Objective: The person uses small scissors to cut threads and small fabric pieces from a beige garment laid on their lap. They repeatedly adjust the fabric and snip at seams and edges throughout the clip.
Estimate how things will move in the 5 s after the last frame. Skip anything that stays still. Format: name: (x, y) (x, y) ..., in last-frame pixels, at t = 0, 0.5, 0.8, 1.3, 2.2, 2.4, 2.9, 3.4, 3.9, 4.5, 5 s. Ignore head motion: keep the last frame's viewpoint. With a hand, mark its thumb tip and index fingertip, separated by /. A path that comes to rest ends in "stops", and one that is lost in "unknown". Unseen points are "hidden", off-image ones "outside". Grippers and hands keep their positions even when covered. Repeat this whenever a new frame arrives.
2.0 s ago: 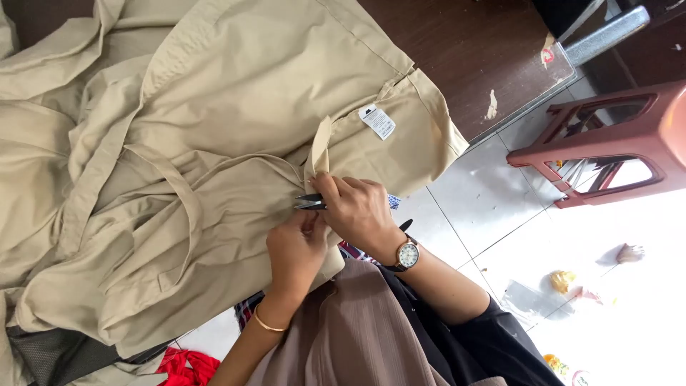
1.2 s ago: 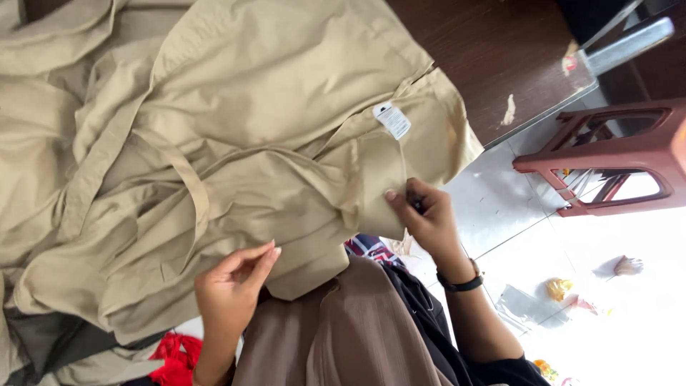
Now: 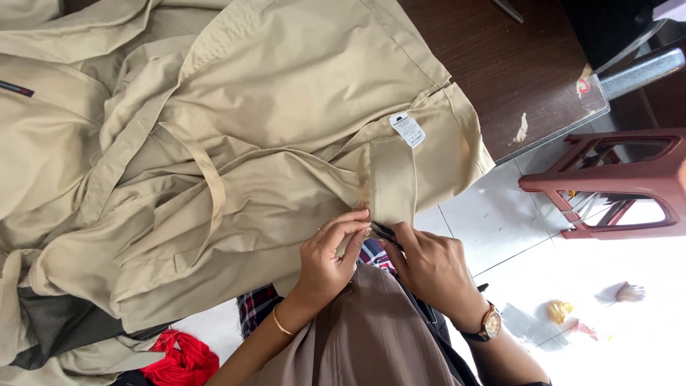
small dark blue thread snips: (386, 233) (388, 233) (452, 199) (408, 192) (357, 181) (352, 180) (350, 180) (356, 184) (357, 181) (376, 171) (505, 226)
beige long-sleeved shirt: (243, 159) (246, 156) (243, 155) (233, 155) stops
left hand: (368, 227)/(369, 225) (373, 235)/(374, 236) (370, 270)/(362, 272) (360, 192)/(350, 175) (341, 181)/(340, 170) (333, 174)/(335, 165) (327, 172)/(331, 169) (333, 180)/(334, 173) (337, 184)/(335, 180) (348, 201)/(343, 195) (348, 202)/(343, 191)
right hand: (383, 242)/(397, 241) (392, 242)/(401, 242) (452, 171)/(443, 205) (386, 200)/(401, 210) (345, 184)/(361, 177) (342, 182)/(356, 175) (337, 181)/(352, 175) (344, 187)/(357, 184) (347, 183)/(358, 182) (353, 182)/(361, 175) (487, 222)/(504, 249)

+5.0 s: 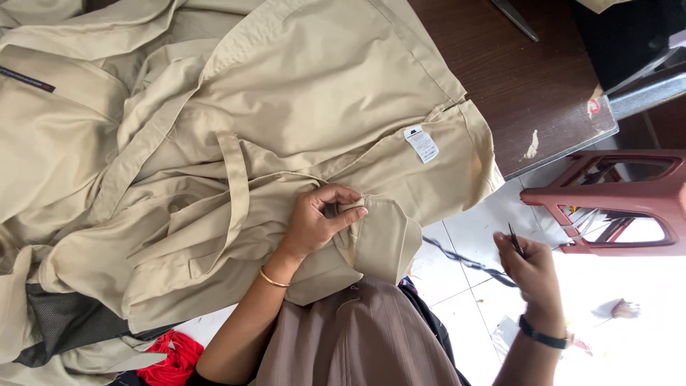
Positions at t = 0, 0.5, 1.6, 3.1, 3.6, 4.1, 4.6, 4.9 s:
small dark blue thread snips: (516, 242) (391, 214) (429, 196) (361, 235) stops
left hand: (364, 213)/(359, 201) (369, 210)/(362, 201) (364, 210)/(357, 206) (327, 250)/(336, 234) (331, 248)/(342, 239) (333, 252)/(342, 247) stops
right hand: (498, 237)/(514, 265) (374, 219)/(386, 213) (399, 201)/(414, 188) (348, 238)/(353, 238) (350, 244)/(359, 244) stops

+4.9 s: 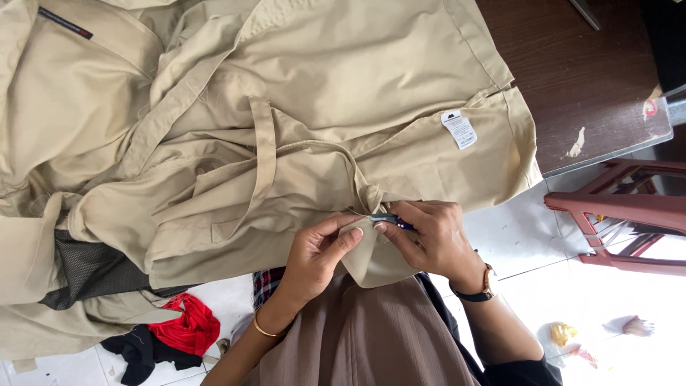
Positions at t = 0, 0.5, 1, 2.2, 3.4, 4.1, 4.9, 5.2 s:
small dark blue thread snips: (390, 220) (394, 221) (386, 226) (381, 231) (497, 226) (425, 260) (492, 218) (428, 303)
left hand: (361, 230)/(370, 224) (356, 227)/(365, 217) (341, 219)/(354, 202) (331, 223)/(343, 212) (331, 228)/(329, 222) (362, 220)/(336, 176) (244, 316)/(272, 304) (324, 269)/(334, 252)
right hand: (380, 224)/(389, 227) (383, 220)/(389, 228) (379, 231)/(382, 230) (375, 235)/(386, 244) (468, 234)/(477, 243) (416, 242)/(426, 233) (458, 206)/(465, 215) (414, 256)/(411, 250)

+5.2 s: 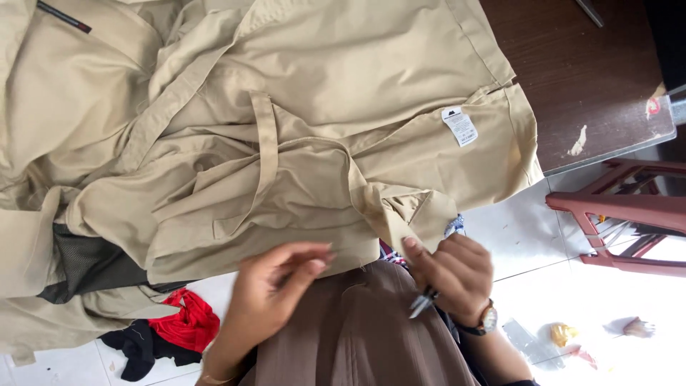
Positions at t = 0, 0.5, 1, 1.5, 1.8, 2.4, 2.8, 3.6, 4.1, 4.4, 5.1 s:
small dark blue thread snips: (423, 301) (405, 254) (394, 235) (397, 240) (412, 239) (460, 198) (467, 191) (417, 297) (414, 240) (407, 208) (389, 228)
left hand: (319, 267)/(330, 251) (356, 239)/(360, 225) (362, 240)/(366, 228) (365, 247)/(370, 235) (366, 247)/(372, 235) (350, 199)/(348, 186) (339, 221)/(338, 219) (324, 268)/(334, 237) (337, 237)/(344, 219) (338, 232)/(335, 224) (333, 215)/(347, 217)
right hand: (409, 254)/(407, 248) (405, 254)/(389, 247) (381, 243)/(392, 232) (394, 242)/(398, 246) (393, 253)/(395, 215) (434, 194)/(440, 193) (433, 186)/(442, 193) (394, 256)/(404, 272) (383, 224)/(385, 215) (380, 210)/(383, 190) (360, 231)/(363, 220)

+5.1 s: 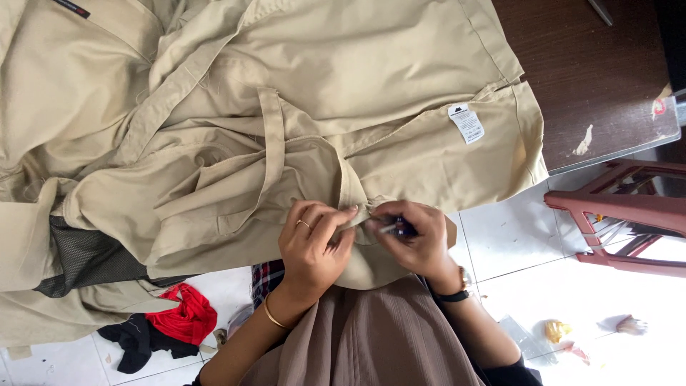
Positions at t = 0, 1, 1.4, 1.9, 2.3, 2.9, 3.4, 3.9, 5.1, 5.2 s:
small dark blue thread snips: (397, 225) (384, 213) (384, 212) (386, 211) (411, 212) (472, 251) (528, 126) (511, 198) (502, 136) (501, 133)
beige long-sleeved shirt: (287, 127) (289, 130) (289, 129) (291, 129) (283, 128) (279, 123) (287, 118) stops
left hand: (340, 211)/(355, 213) (354, 223)/(349, 219) (355, 224)/(349, 218) (356, 222)/(350, 218) (371, 228)/(371, 213) (348, 178)/(351, 131) (379, 260)/(381, 254) (397, 278)/(397, 269) (382, 268)/(384, 270) (381, 270)/(383, 269)
right hand: (368, 228)/(371, 216) (373, 221)/(378, 208) (374, 222)/(377, 209) (373, 218)/(377, 208) (382, 211)/(378, 206) (428, 289)/(443, 229) (504, 123)/(512, 143) (504, 163)/(499, 190) (473, 122)/(475, 127) (477, 119)/(471, 133)

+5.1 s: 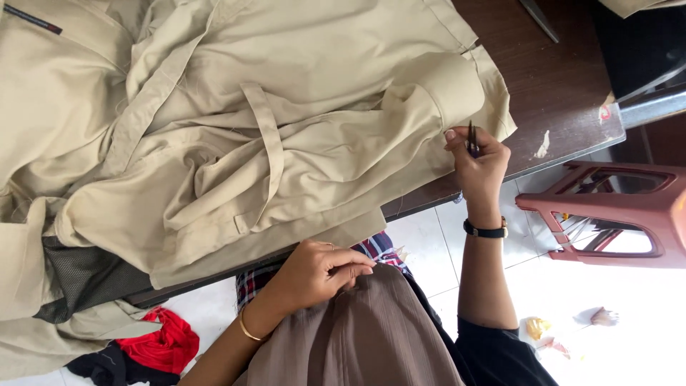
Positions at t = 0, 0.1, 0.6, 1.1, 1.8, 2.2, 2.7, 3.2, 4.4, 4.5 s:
small dark blue thread snips: (472, 140) (471, 138) (412, 207) (498, 236) (572, 114) (577, 227) (345, 186) (503, 223) (517, 213) (549, 202)
beige long-sleeved shirt: (268, 127) (267, 127) (269, 121) (265, 117) (264, 123) (264, 123) (250, 115) (196, 137) (179, 166) (181, 167)
left hand: (369, 269)/(372, 271) (369, 269)/(370, 269) (352, 179)/(351, 151) (347, 177)/(345, 176) (275, 275)/(282, 280) (263, 292)/(271, 281) (268, 181)/(250, 157) (258, 226)/(257, 216) (183, 345)/(197, 342) (142, 333)/(163, 333)
right hand: (445, 129)/(447, 133) (449, 126)/(444, 139) (400, 199)/(398, 197) (486, 244)/(489, 258) (547, 106)/(550, 120) (560, 231)/(552, 227) (341, 184)/(327, 183) (485, 214)/(490, 233) (489, 204)/(494, 202) (515, 187)/(531, 208)

